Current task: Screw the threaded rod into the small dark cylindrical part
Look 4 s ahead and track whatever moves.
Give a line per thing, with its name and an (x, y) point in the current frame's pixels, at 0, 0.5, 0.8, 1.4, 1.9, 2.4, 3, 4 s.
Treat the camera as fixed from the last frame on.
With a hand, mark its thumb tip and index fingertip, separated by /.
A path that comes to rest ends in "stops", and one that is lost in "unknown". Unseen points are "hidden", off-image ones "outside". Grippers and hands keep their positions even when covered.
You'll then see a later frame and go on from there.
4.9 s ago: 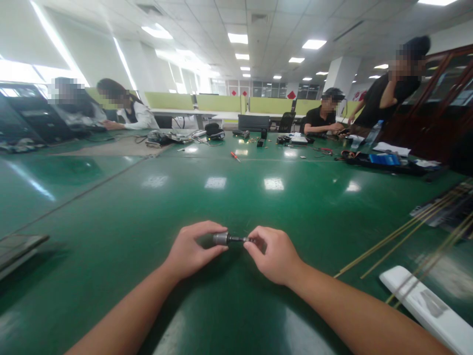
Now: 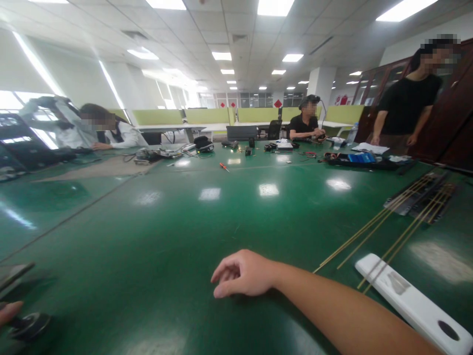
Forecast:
dark cylindrical metal part with threaded rod: hidden hidden hidden (220, 240) (225, 249) stops
right hand: (213, 303)/(211, 286) (214, 306)/(211, 288) (214, 298)/(213, 283) (237, 253)/(235, 236) (238, 257)/(233, 244) (234, 254)/(232, 253) stops

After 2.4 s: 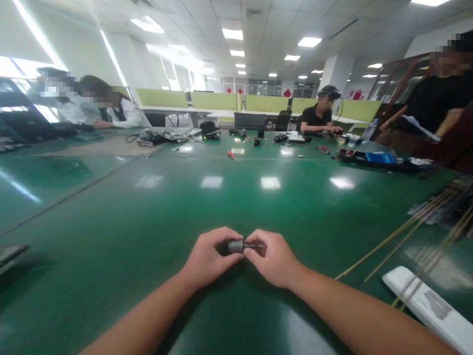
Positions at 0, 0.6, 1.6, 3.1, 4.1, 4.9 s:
left hand: (242, 253)/(242, 242) (242, 252)/(242, 240) (240, 251)/(240, 240) (237, 250)/(238, 237) (235, 248)/(236, 236) (234, 247)/(234, 235)

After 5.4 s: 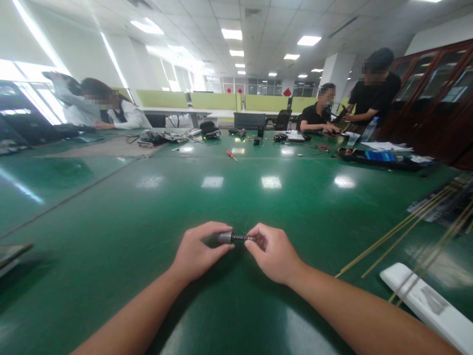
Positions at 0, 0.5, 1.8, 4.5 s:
dark cylindrical metal part with threaded rod: (229, 238) (228, 237) (225, 233) outside
right hand: (249, 243)/(248, 242) (250, 243)/(249, 242) (250, 239)/(250, 240) (227, 294)/(227, 284)

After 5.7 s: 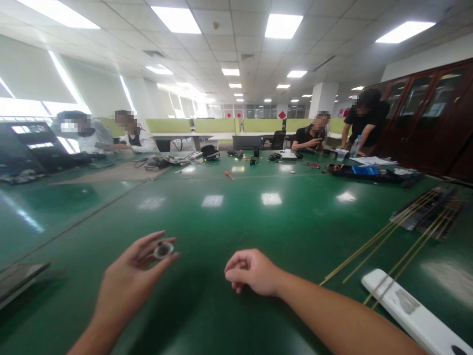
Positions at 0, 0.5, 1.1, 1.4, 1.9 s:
dark cylindrical metal part with threaded rod: (162, 250) (232, 250) stops
left hand: (177, 252)/(166, 236) (233, 260)/(239, 244) (233, 257)/(233, 249) stops
right hand: (223, 279)/(227, 275) (244, 263)/(238, 245) (241, 258)/(240, 252) stops

